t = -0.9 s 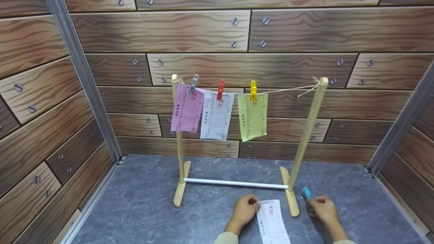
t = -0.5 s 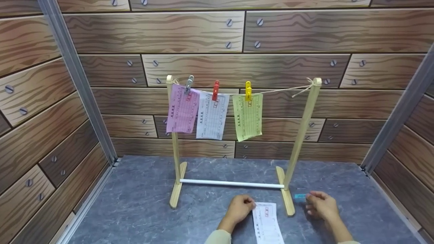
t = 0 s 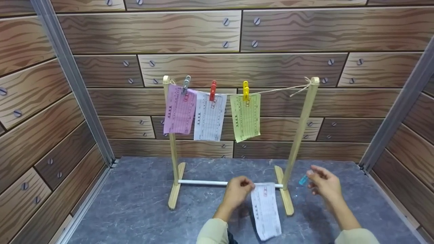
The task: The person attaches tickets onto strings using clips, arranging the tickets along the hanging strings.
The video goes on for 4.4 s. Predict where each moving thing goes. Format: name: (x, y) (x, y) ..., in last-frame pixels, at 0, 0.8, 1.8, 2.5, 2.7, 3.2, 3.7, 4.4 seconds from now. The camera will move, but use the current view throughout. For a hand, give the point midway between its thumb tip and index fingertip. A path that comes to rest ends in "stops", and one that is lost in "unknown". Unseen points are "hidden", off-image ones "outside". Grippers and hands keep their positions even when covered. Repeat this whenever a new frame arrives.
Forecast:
white paper ticket: (266, 211) (267, 174) (273, 140) (273, 120) (275, 117) (278, 117) (282, 120) (282, 121)
blue clothespin: (305, 179) (300, 148) (295, 118) (297, 104) (297, 100) (299, 93) (303, 89) (300, 85)
left hand: (258, 187) (260, 156) (266, 121) (267, 102) (268, 98) (269, 95) (271, 100) (273, 100)
right hand: (311, 171) (304, 145) (299, 116) (301, 102) (300, 99) (303, 92) (306, 89) (303, 85)

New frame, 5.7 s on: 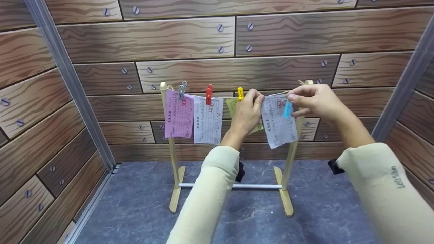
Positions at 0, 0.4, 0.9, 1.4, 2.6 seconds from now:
white paper ticket: (279, 121) (277, 122) (277, 123) (278, 126) (269, 125)
blue clothespin: (288, 108) (289, 105) (291, 87) (289, 88) (274, 97)
right hand: (290, 102) (293, 98) (296, 85) (294, 86) (279, 95)

